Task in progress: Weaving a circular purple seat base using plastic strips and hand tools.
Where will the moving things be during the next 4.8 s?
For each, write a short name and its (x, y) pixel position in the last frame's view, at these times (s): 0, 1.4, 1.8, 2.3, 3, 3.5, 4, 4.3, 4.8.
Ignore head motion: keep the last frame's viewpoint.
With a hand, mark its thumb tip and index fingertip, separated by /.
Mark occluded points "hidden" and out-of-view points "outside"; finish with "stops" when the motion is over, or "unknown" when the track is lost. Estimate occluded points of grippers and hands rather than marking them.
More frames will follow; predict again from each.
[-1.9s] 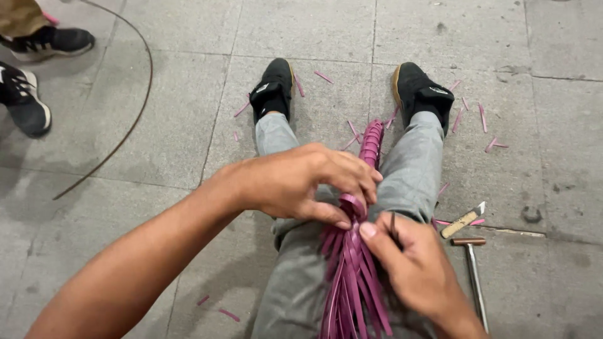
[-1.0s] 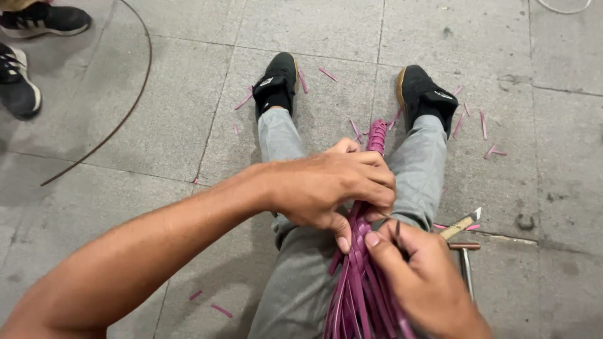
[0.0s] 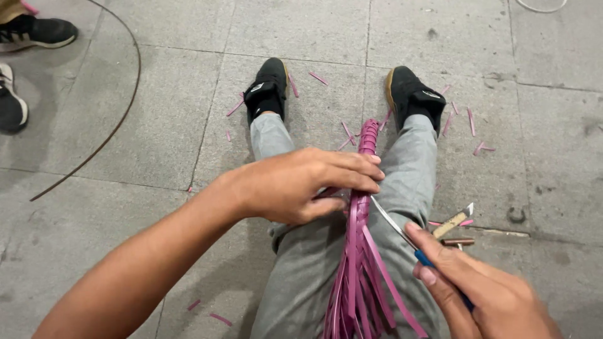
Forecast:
purple woven seat base: (357, 221) (360, 238) (357, 229) (350, 230) (354, 229) (361, 223) (351, 223) (355, 222) (350, 220)
blue-handled weaving awl: (419, 254) (384, 245) (370, 233) (390, 259) (385, 220) (453, 310) (438, 257) (426, 254) (375, 217)
left hand: (333, 205)/(376, 190) (372, 218)/(389, 209) (382, 199)/(363, 195) (361, 206)/(352, 197) (345, 233)/(359, 200) (343, 237)/(359, 205) (340, 202)/(360, 189) (351, 173)/(360, 169) (345, 162)/(356, 162)
right hand: (423, 276)/(415, 230) (391, 267)/(384, 234) (384, 266)/(376, 235) (386, 265)/(376, 241) (361, 224)/(361, 238) (405, 305)/(431, 325) (445, 272)/(437, 222) (425, 273)/(414, 239) (398, 268)/(394, 228)

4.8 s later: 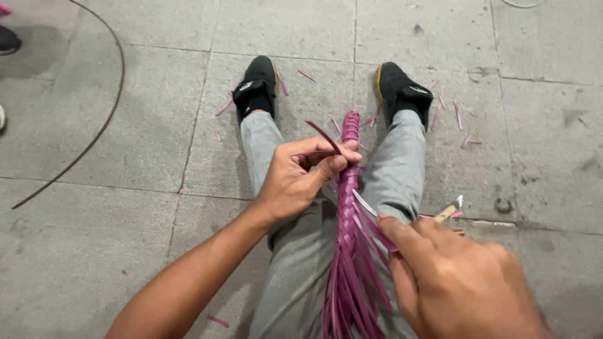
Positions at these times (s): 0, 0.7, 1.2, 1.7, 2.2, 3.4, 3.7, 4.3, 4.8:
purple woven seat base: (348, 217) (356, 227) (349, 225) (344, 222) (354, 222) (344, 223) (345, 223) (345, 225) (344, 219)
blue-handled weaving awl: (372, 213) (377, 228) (386, 244) (390, 255) (399, 236) (406, 234) (407, 232) (380, 206) (421, 256)
left hand: (342, 159)/(352, 159) (354, 198)/(367, 191) (361, 183)/(346, 175) (355, 202)/(344, 184) (360, 184)/(356, 175) (347, 196)/(345, 189) (348, 193)/(341, 186) (345, 201)/(362, 191) (332, 210)/(355, 188)
right hand: (397, 262)/(391, 224) (391, 270)/(388, 238) (390, 268)/(384, 237) (393, 271)/(384, 246) (386, 239)/(376, 237) (377, 233)/(361, 213) (387, 232)/(370, 221) (361, 211)/(356, 219) (382, 247)/(397, 269)

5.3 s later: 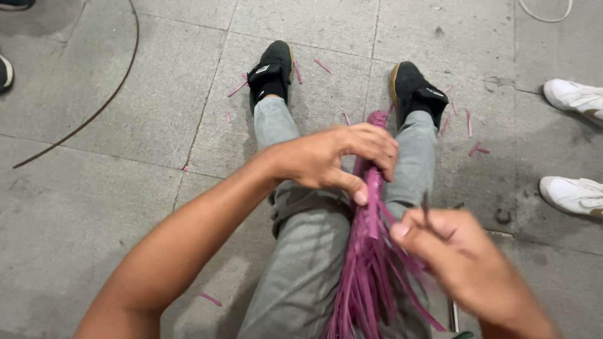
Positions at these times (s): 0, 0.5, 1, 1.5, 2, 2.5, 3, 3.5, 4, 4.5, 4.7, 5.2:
purple woven seat base: (367, 217) (368, 216) (378, 222) (373, 222) (363, 212) (371, 216) (373, 215) (379, 218) (369, 215) (365, 205) stops
blue-handled weaving awl: (427, 215) (446, 213) (429, 239) (392, 202) (382, 180) (383, 198) (397, 238) (433, 264) (409, 184) (457, 242) (418, 195) (407, 204)
left hand: (363, 209)/(390, 176) (365, 199)/(392, 178) (373, 211)/(405, 184) (372, 201)/(399, 176) (374, 148)/(391, 143) (386, 154)/(374, 156) (404, 182)/(381, 165) (399, 175)/(391, 162) (359, 201)/(384, 172) (358, 210)/(379, 173) (360, 216)/(384, 171) (362, 214)/(380, 171)
right hand: (395, 227)/(413, 251) (445, 203)/(427, 209) (428, 248)/(408, 217) (408, 253)/(390, 219) (396, 217)/(382, 194) (392, 237)/(386, 204) (396, 247)/(393, 214) (430, 258)/(416, 251) (378, 196)/(377, 209) (439, 244)/(436, 258) (419, 193)/(398, 226) (376, 208)/(363, 220)

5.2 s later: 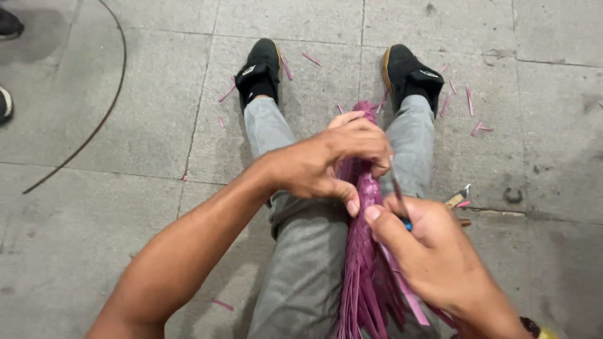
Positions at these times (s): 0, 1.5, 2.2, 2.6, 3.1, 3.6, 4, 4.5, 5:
purple woven seat base: (363, 212) (367, 224) (363, 219) (365, 219) (362, 225) (362, 237) (362, 253) (372, 222) (378, 229)
blue-handled weaving awl: (402, 207) hidden hidden hidden hidden (509, 301) (473, 313) (428, 290) (387, 269)
left hand: (357, 223)/(371, 176) (395, 152)/(387, 164) (393, 158)/(383, 168) (397, 167)/(377, 172) (363, 249)/(398, 196) (393, 245)/(405, 197) (373, 268)/(385, 234) (388, 257)/(378, 253) (402, 246)/(384, 242)
right hand: (371, 215)/(360, 227) (396, 280)/(393, 299) (414, 271)/(414, 287) (402, 260)/(408, 254) (406, 262)/(408, 264) (539, 286)/(507, 307) (434, 304)/(437, 312) (410, 324)/(403, 290) (407, 293)/(392, 262)

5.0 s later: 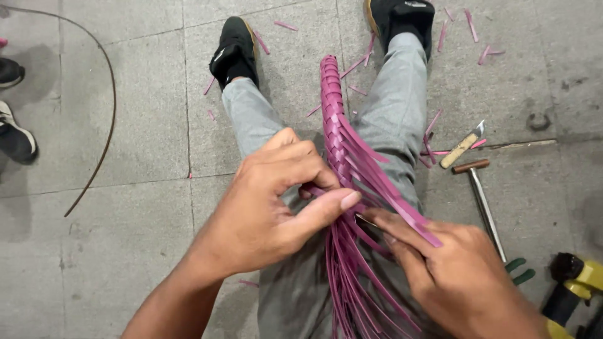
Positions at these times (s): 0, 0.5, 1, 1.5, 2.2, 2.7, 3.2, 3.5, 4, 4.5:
purple woven seat base: (341, 184) (342, 186) (339, 191) (328, 185) (337, 188) (336, 198) (338, 198) (332, 200) (363, 203) (370, 207)
blue-handled weaving awl: (367, 223) (351, 224) (346, 212) (345, 212) (382, 236) (406, 251) (416, 190) (424, 208) (506, 203) (526, 286)
left hand: (352, 200)/(336, 198) (340, 206)/(318, 198) (332, 197)/(315, 190) (327, 198)/(313, 185) (328, 214)/(317, 188) (304, 171)/(334, 163) (316, 216)/(344, 187) (322, 215)/(344, 187) (380, 223)/(403, 180) (440, 182)/(462, 171)
right hand: (391, 245)/(372, 215) (370, 243)/(356, 219) (374, 241)/(357, 211) (372, 237)/(356, 208) (371, 219)/(365, 212) (393, 207)/(394, 204) (400, 219)/(394, 217) (397, 215)/(402, 227) (460, 228)/(460, 231) (498, 271)/(495, 265)

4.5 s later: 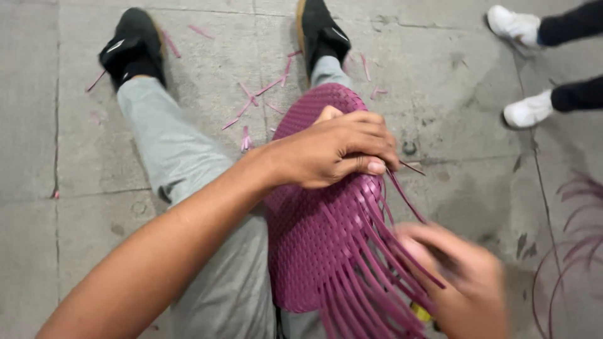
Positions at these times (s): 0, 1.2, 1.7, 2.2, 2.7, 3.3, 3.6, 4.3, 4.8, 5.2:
purple woven seat base: (325, 202) (323, 182) (330, 182) (346, 176) (350, 180) (338, 183) (319, 171) (327, 191) (324, 185) (316, 187)
blue-handled weaving awl: (435, 252) (363, 210) (395, 240) (355, 240) (378, 235) (368, 240) (358, 239) (369, 221) (363, 210) (349, 198)
left hand: (383, 177)/(394, 170) (332, 165)/(338, 159) (374, 209)/(376, 190) (388, 204)/(380, 208) (390, 198)/(374, 201) (358, 203)/(341, 206) (357, 218)/(339, 210) (338, 229)/(360, 163) (339, 205)/(353, 167) (314, 177)/(337, 163)
right hand: (419, 245)/(414, 242) (337, 217)/(338, 219) (366, 247)/(360, 242) (365, 243)/(341, 232) (357, 234)/(339, 222) (343, 239)/(332, 227) (338, 246)/(320, 230) (342, 222)/(338, 222) (338, 207)/(338, 204) (331, 206)/(334, 196)

